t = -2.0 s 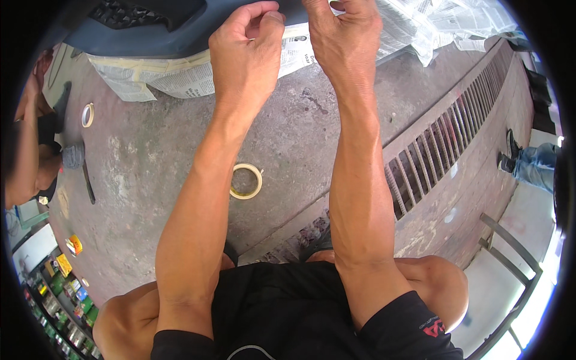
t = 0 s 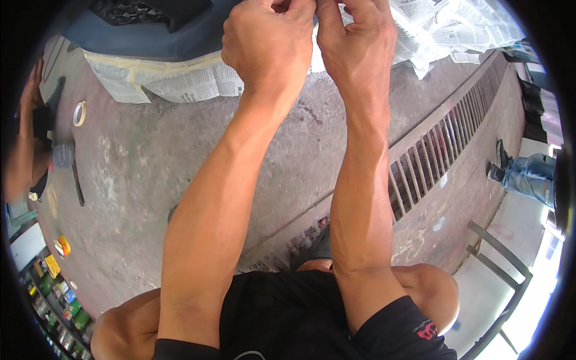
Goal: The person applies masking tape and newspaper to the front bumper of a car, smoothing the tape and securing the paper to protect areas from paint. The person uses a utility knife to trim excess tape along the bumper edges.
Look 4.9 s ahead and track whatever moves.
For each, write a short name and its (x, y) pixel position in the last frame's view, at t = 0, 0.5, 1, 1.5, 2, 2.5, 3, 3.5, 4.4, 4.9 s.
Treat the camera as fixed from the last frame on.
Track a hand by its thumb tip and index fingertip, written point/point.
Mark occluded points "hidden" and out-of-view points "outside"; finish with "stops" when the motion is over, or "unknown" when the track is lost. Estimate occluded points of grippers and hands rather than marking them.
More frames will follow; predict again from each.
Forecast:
left hand: outside/(292, 5) outside/(293, 3) (293, 11)/(289, 19) outside/(268, 3) outside outside outside outside/(266, 24) outside/(270, 8) unknown
right hand: outside outside outside outside (424, 8)/(403, 2) (426, 2)/(404, 0) outside/(391, 0) (402, 9)/(381, 8) outside/(366, 2) outside

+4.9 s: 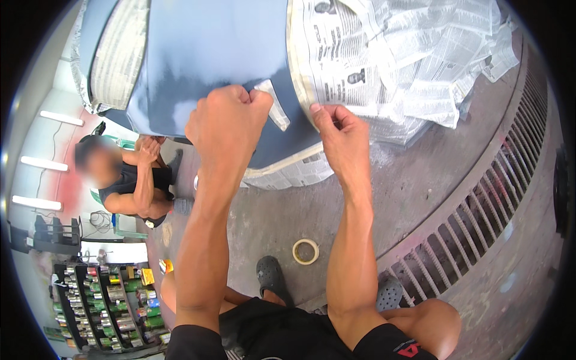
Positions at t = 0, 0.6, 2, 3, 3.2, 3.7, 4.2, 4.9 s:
roll of cream masking tape: (305, 251) (309, 250) (333, 145) (335, 143) (331, 146) (325, 149) (331, 151) (340, 148)
left hand: (253, 95)/(243, 117) (318, 265)/(313, 258) (148, 19)/(128, 41) (148, 49)/(129, 72) (123, 57)/(116, 52) (114, 52)/(140, 59) outside outside/(165, 7)
right hand: (316, 106)/(314, 118) (276, 98)/(288, 127) (422, 75)/(337, 93) (407, 69)/(340, 96) (393, 67)/(336, 98) (375, 72)/(324, 104) (390, 75)/(334, 106) (399, 78)/(341, 104)

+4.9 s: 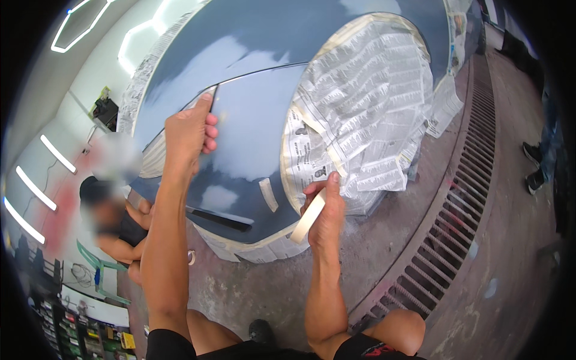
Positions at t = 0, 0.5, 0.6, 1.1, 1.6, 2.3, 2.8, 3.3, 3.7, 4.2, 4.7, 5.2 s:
roll of cream masking tape: (310, 217) (282, 225) (272, 230) (203, 268) (191, 285) (189, 276) (183, 280) (181, 282) (180, 286) (181, 284) (173, 289) (170, 288)
left hand: (208, 95)/(213, 123) (278, 254)/(267, 224) (271, 252)/(258, 225) (200, 275)/(188, 255) (185, 290)/(178, 277) (186, 281)/(182, 269) (181, 284)/(179, 273) (176, 285)/(175, 273) (176, 290)/(175, 278) (180, 290)/(179, 276) (173, 293)/(175, 279) (169, 293)/(172, 279)
right hand: (338, 174)/(309, 193) (296, 182)/(281, 203) (279, 188)/(269, 210) (260, 195)/(264, 187) (221, 190)/(237, 150) (203, 144)/(231, 101) (197, 136)/(234, 89) (196, 184)/(201, 144) (196, 151)/(227, 109) (175, 181)/(174, 138) (162, 200)/(156, 166) (164, 194)/(154, 161)

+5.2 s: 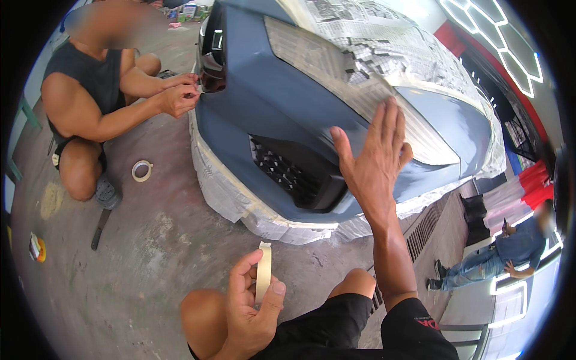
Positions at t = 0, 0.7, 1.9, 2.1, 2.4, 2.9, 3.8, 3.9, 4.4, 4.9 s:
roll of cream masking tape: (264, 273) (262, 266) (339, 263) hidden hidden hidden (210, 215) (200, 214) (211, 209) (216, 217)
left hand: (277, 284)/(257, 253) (280, 280)/(256, 249) (338, 266)/(334, 258) (339, 273)/(338, 273) (332, 265)/(333, 263) (288, 269)/(288, 264) (207, 224)/(204, 202) (195, 225)/(195, 199) (205, 217)/(206, 188) (206, 218)/(216, 195)
right hand: (337, 133)/(383, 107) (284, 295)/(278, 276) (384, 240)/(378, 236) (389, 237)/(382, 233) (318, 253)/(321, 246) (261, 253)/(268, 250) (207, 217)/(215, 210) (198, 217)/(202, 209) (222, 210)/(227, 202) (225, 206)/(226, 208)

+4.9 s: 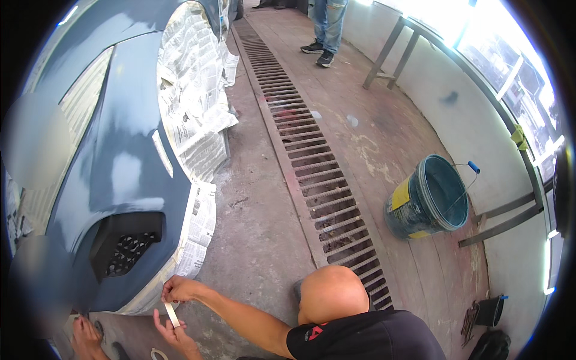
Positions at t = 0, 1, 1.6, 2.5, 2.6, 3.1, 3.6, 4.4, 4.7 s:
roll of cream masking tape: (172, 315) (209, 320) (244, 331) (244, 331) (244, 331) hidden hidden hidden hidden
short strip of masking tape: hidden (174, 233) (142, 232) (128, 222) (128, 219) (122, 212) stops
left hand: (175, 322)/(155, 308) (218, 313)/(215, 310) (137, 252)/(137, 251) (109, 226)/(114, 228) (109, 224)/(114, 225) (111, 213)/(110, 217) (113, 213)/(114, 216) stops
right hand: (165, 302)/(167, 300) (173, 234)/(174, 233) (140, 237)/(153, 218) (140, 216)/(140, 216) (140, 215)/(141, 212) (135, 212)/(144, 213) (137, 209)/(146, 213) stops

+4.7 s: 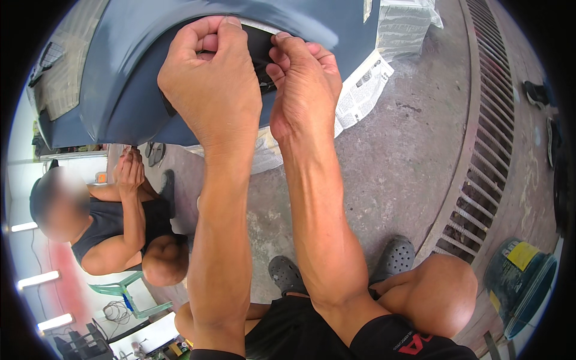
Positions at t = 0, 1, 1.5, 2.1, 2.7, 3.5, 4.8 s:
short strip of masking tape: (257, 25) (261, 25) (256, 26) (262, 27) (271, 32) (261, 29) (256, 26)
left hand: (232, 21)/(232, 28) (237, 25)/(232, 32) (240, 31)/(235, 37) (245, 28)/(234, 31) (244, 28)/(234, 36) (237, 28)/(232, 34) (224, 26)/(214, 38)

